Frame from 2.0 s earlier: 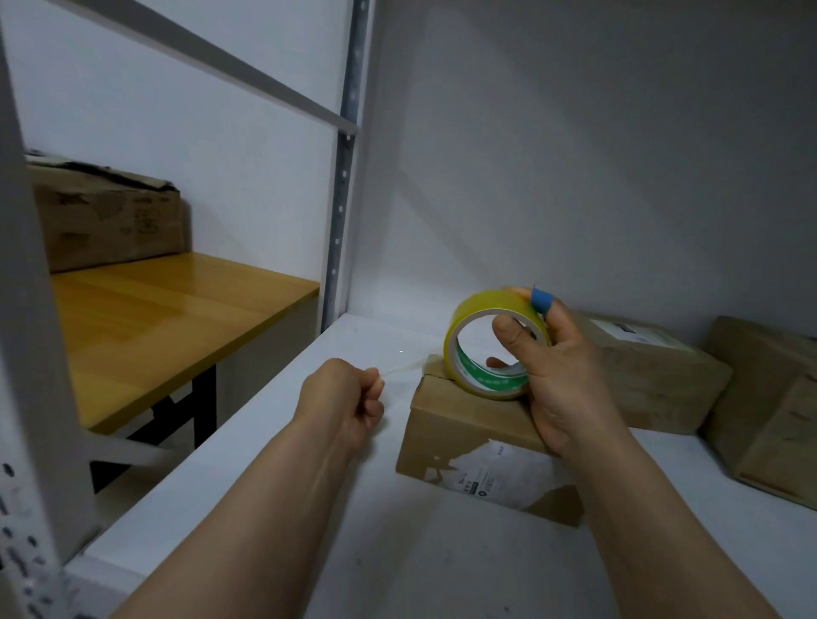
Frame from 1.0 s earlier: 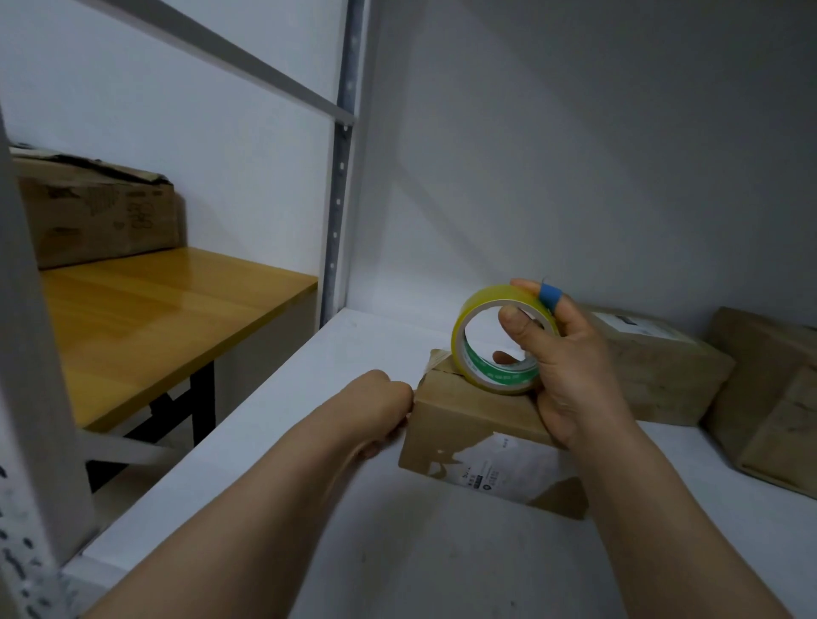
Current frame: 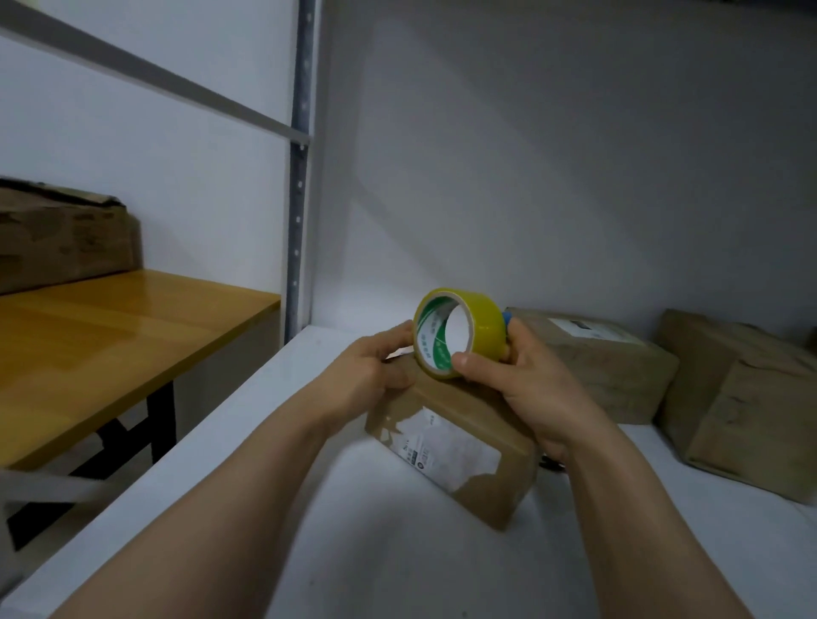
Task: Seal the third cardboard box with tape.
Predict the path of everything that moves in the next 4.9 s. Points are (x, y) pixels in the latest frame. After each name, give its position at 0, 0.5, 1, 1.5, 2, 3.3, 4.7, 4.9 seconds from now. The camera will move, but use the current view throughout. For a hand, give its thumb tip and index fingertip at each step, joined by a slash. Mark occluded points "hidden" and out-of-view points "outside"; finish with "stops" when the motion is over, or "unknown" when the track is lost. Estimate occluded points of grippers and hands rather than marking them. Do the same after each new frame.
yellow tape roll: (460, 333) (501, 360) (471, 338) (545, 401) (553, 511) (473, 251) (477, 332) (474, 357)
small cardboard box with torn white label: (453, 440) (465, 440) (449, 432) (453, 433) (454, 425) (425, 386) (394, 383) (394, 382)
left hand: (403, 378)/(433, 342) (412, 374)/(438, 344) (435, 360)/(446, 352) (439, 371)/(464, 350) (433, 371)/(468, 359) (411, 306)/(430, 320) (435, 348)/(402, 285) (438, 346)/(405, 273)
right hand: (447, 358)/(464, 325) (502, 356)/(504, 346) (488, 325)/(470, 328) (565, 344)/(528, 359) (554, 443)/(544, 483) (502, 242)/(478, 255) (516, 264)/(498, 321) (515, 310)/(488, 321)

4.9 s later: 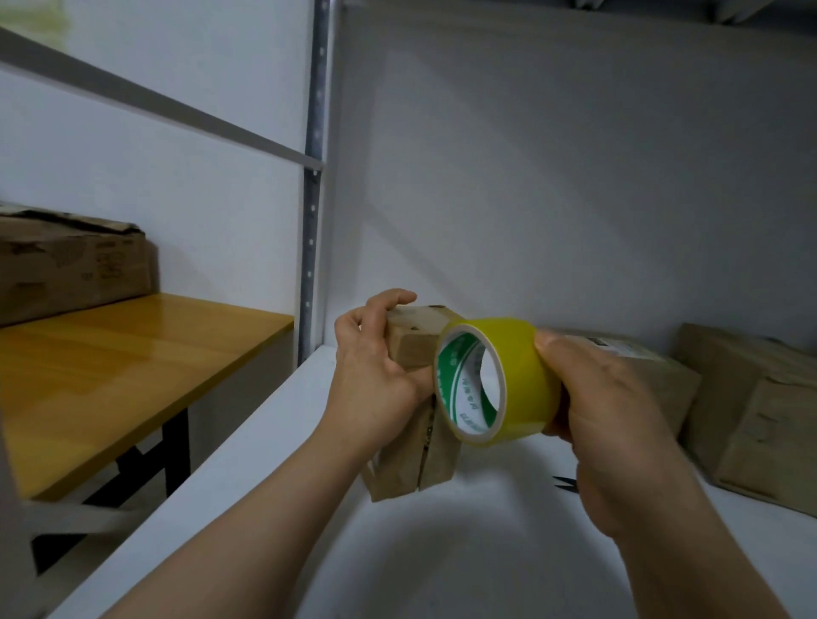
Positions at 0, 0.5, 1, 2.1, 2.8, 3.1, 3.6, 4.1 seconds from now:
yellow tape roll: (497, 380) (496, 415) (476, 342) (453, 380) (466, 394) (508, 461) (510, 574) (502, 570)
small cardboard box with torn white label: (414, 406) (422, 406) (432, 424) (430, 458) (427, 468) (416, 467) (426, 465) (436, 457)
left hand: (456, 368)/(423, 296) (465, 378)/(428, 312) (430, 355)/(394, 325) (393, 372)/(417, 367) (406, 395)/(430, 393) (408, 394)/(437, 392) (445, 400)/(445, 392) (463, 526)/(486, 408)
right hand: (536, 332)/(510, 344) (535, 367)/(491, 381) (521, 389)/(476, 353) (483, 339)/(454, 355) (486, 355)/(455, 381) (534, 389)/(501, 441) (510, 488)/(488, 526) (498, 466)/(472, 511)

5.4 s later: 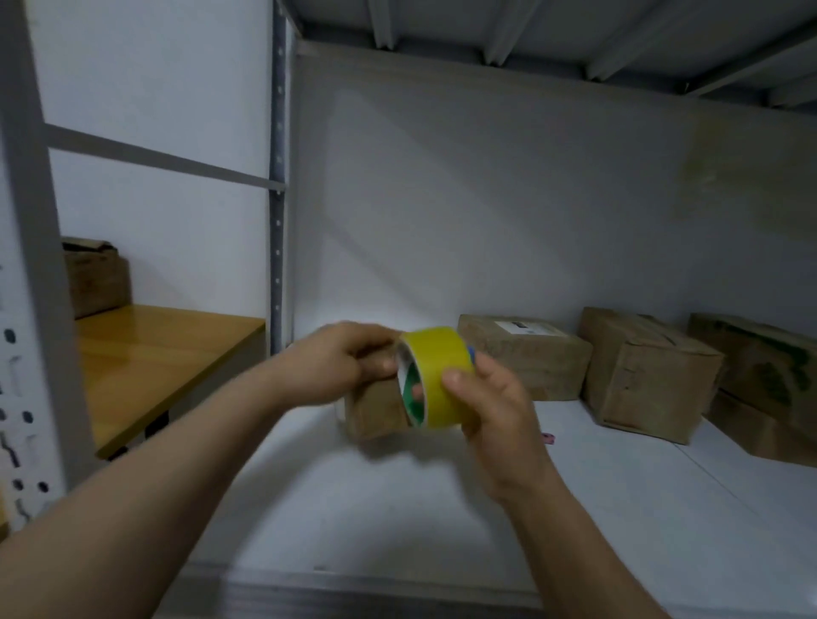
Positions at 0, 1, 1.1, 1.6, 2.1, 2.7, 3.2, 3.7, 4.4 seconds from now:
yellow tape roll: (435, 376) (434, 346) (441, 369) (416, 430) (389, 414) (373, 409) (384, 402) (387, 434) (368, 429)
small cardboard box with torn white label: (377, 402) (370, 394) (370, 395) (379, 384) (381, 368) (384, 366) (378, 354) stops
pink thread snips with black blades: (548, 438) (548, 438) (548, 438) (548, 438) (539, 435) (473, 383) (408, 306) (408, 312) (400, 304)
left hand: (400, 362)/(413, 349) (400, 359)/(373, 278) (403, 360)/(380, 281) (403, 365)/(399, 320) (391, 352)/(399, 320) (379, 354)/(375, 292) (377, 321)/(357, 335) (391, 376)/(381, 389) (392, 364)/(368, 372)
right hand: (438, 370)/(424, 361) (424, 286)/(411, 316) (434, 309)/(419, 342) (419, 392)/(399, 415) (495, 459)/(485, 439) (480, 391)/(474, 393) (382, 309)/(405, 321) (374, 332)/(398, 323) (367, 345)/(396, 312)

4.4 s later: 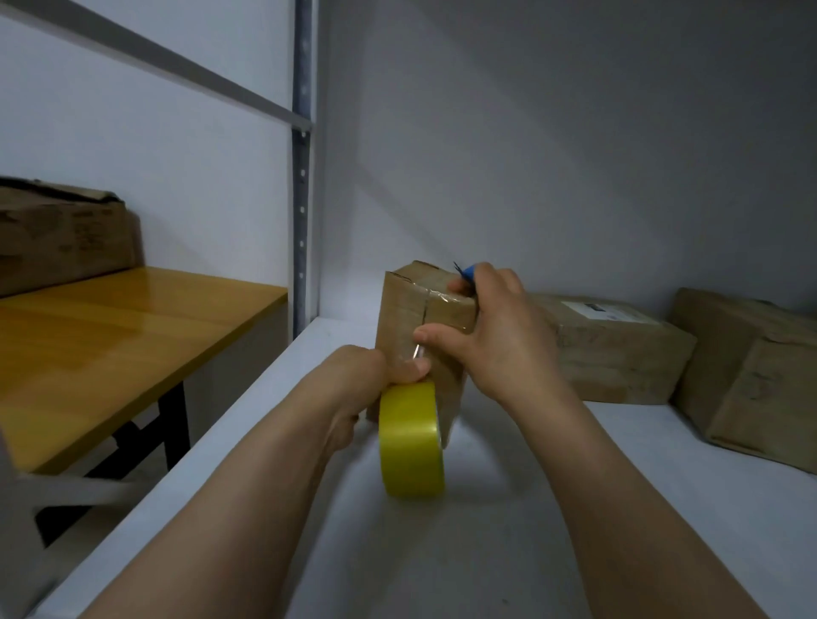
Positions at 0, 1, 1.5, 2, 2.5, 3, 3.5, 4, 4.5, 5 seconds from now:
yellow tape roll: (411, 439) (399, 428) (396, 427) (394, 430) (395, 429) (389, 422) (373, 428) (396, 428) (459, 436) (480, 399)
small cardboard box with torn white label: (424, 347) (439, 339) (439, 339) (439, 339) (420, 345) (422, 349) (427, 344) (451, 320) stops
pink thread snips with black blades: (463, 273) (442, 374) (438, 370) (437, 373) (419, 282) (425, 304) (434, 317) (535, 426) (573, 458) (573, 458)
left hand: (447, 356)/(410, 361) (429, 367)/(429, 359) (429, 371)/(432, 362) (435, 371)/(432, 361) (439, 377)/(431, 366) (420, 376)/(417, 371) (422, 364)/(416, 364) (433, 349)/(442, 360) (489, 350)/(503, 349) (517, 382)/(473, 285)
right hand: (413, 328)/(453, 285) (451, 356)/(460, 392) (441, 348)/(448, 387) (443, 353)/(450, 386) (387, 312)/(447, 261) (403, 328)/(445, 277) (411, 345)/(452, 280) (517, 459)/(545, 447) (471, 398)/(454, 356) (496, 354)/(497, 349)

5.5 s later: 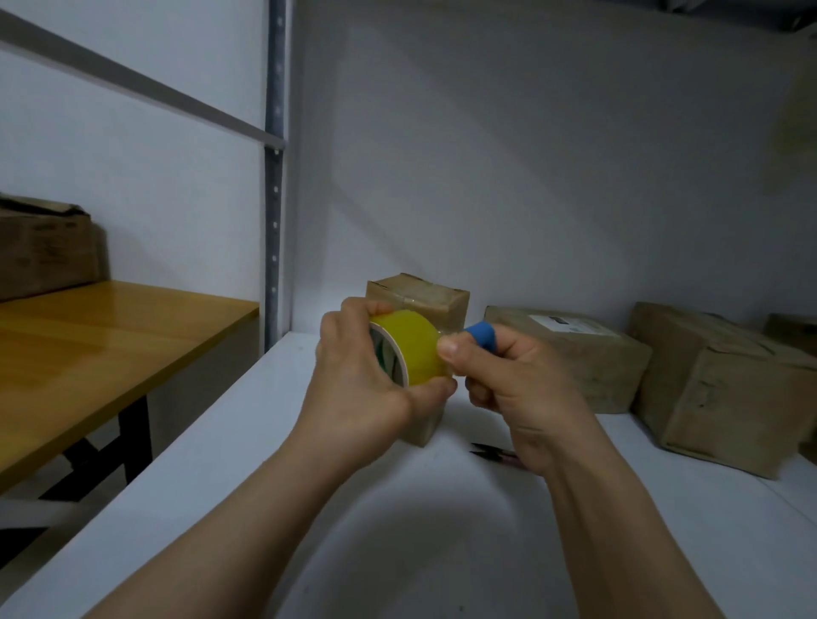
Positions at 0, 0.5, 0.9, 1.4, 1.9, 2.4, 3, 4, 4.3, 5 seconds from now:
yellow tape roll: (408, 354) (435, 355) (521, 413) (538, 475) stops
small cardboard box with torn white label: (419, 332) (419, 332) (419, 332) (426, 379) (408, 369) (416, 367) (405, 372) (388, 380) (393, 379) (381, 387)
left hand: (456, 385)/(393, 308) (487, 422)/(422, 292) (409, 320)/(354, 264) (352, 296)/(373, 311) (424, 387)/(376, 289) (449, 413)/(405, 300) (435, 396)/(381, 296) (406, 351)/(374, 313) (405, 349)/(373, 318) (391, 338)/(375, 346)
right hand: (440, 346)/(443, 351) (459, 365)/(466, 350) (530, 395)/(535, 387) (439, 350)/(449, 333) (447, 340)/(448, 319) (416, 246)/(431, 258) (431, 272)/(437, 276) (415, 271)/(428, 282) (421, 294)/(434, 290) (412, 331)/(408, 353)

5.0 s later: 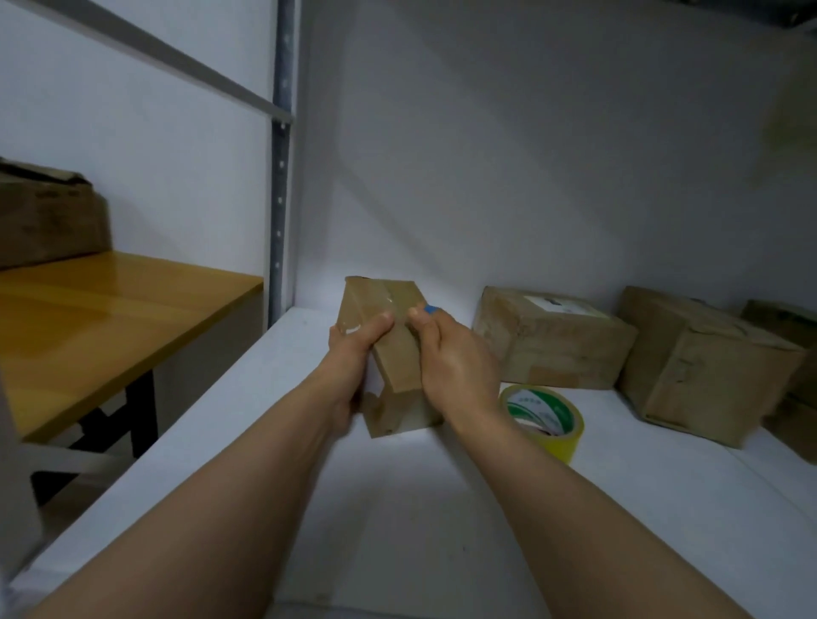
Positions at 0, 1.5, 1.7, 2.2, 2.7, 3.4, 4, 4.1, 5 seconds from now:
small cardboard box with torn white label: (393, 355) (436, 349) (428, 335) (419, 326) (401, 335) (402, 331) (385, 334) (384, 334) (381, 310)
left hand: (402, 311)/(382, 320) (418, 415)/(406, 314) (419, 402)/(397, 314) (427, 382)/(396, 319) (417, 370)/(384, 333) (418, 321)/(416, 347) (386, 288)/(392, 320) (381, 291)/(377, 328) (368, 282)/(393, 318)
right hand: (421, 305)/(415, 326) (477, 255)/(470, 291) (441, 236)/(449, 279) (445, 215)/(449, 245) (454, 249)/(437, 266) (421, 254)/(453, 240) (395, 287)/(409, 286) (400, 286)/(408, 291) (415, 297)/(415, 309)

